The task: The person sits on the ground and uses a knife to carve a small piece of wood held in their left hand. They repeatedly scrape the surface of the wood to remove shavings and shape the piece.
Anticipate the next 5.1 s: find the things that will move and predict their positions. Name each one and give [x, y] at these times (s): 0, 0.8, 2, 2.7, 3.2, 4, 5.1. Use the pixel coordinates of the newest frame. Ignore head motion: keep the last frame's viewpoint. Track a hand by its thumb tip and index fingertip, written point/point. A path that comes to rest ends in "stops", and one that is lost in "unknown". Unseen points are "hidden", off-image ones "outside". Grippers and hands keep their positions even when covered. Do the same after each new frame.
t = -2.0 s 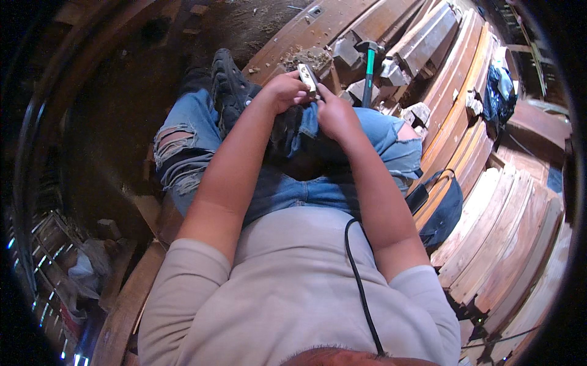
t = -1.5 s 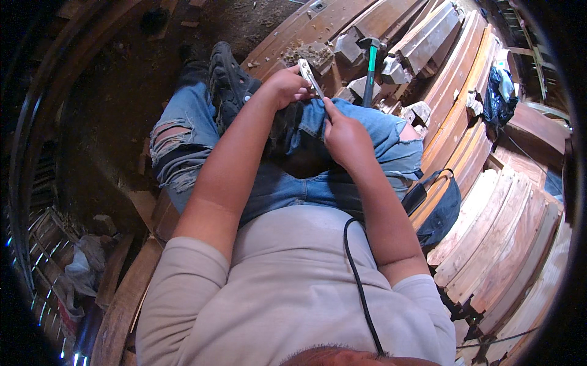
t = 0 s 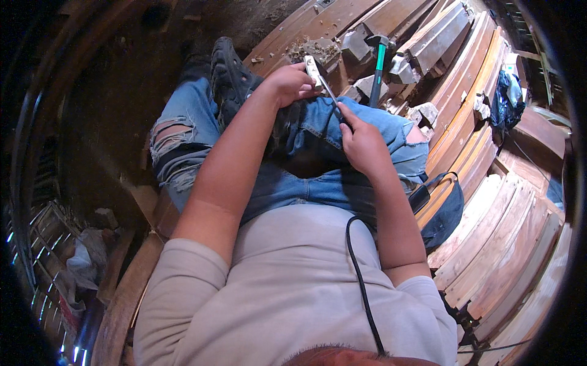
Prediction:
blue-handled carving knife: [335, 101] [332, 97] [330, 97] [327, 95] [331, 97] [326, 85] [323, 83]
right hand: [342, 126]/[340, 105] [339, 125]/[337, 101] [340, 127]/[336, 103] [338, 126]/[334, 102] [336, 122]/[335, 101] [331, 105]/[331, 87] [327, 100]/[327, 84]

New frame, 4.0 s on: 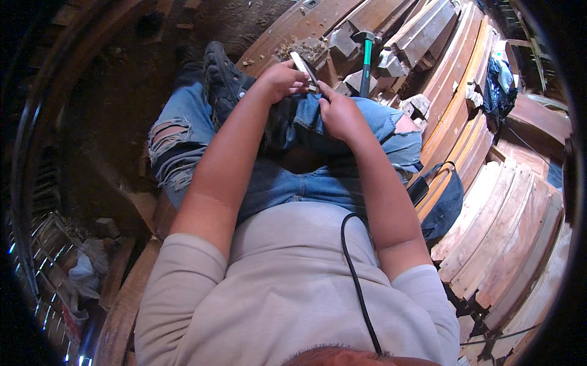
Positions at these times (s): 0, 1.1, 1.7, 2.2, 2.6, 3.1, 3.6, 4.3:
blue-handled carving knife: [316, 81] [313, 80] [323, 96] [315, 82] [326, 94] [324, 93] [322, 90] [318, 84]
right hand: [322, 101]/[320, 83] [317, 96]/[316, 81] [333, 122]/[329, 100] [324, 104]/[320, 86] [335, 117]/[331, 98] [333, 117]/[329, 98] [328, 111]/[325, 91] [328, 107]/[324, 88]

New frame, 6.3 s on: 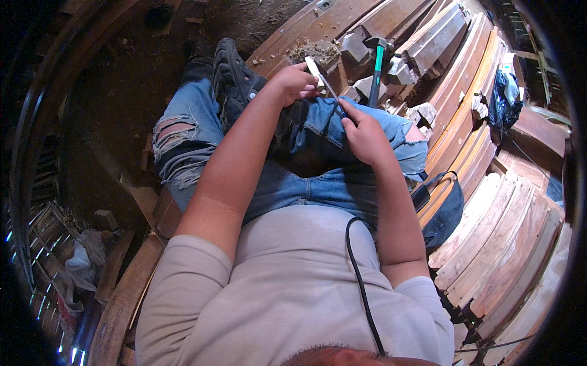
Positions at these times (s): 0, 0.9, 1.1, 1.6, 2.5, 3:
small pale wood piece: [314, 70] [312, 71] [313, 70] [312, 71] [285, 64] [291, 61]
blue-handled carving knife: [338, 101] [333, 97] [323, 80] [339, 89] [358, 52] [355, 32]
left hand: [317, 81]/[319, 70] [316, 79]/[318, 70] [318, 79]/[320, 70] [314, 81]/[315, 68] [288, 59]/[284, 49] [297, 58]/[292, 48]
right hand: [344, 119]/[341, 100] [337, 113]/[335, 95] [327, 93]/[326, 78] [341, 105]/[340, 84] [361, 62]/[364, 50] [351, 36]/[357, 25]

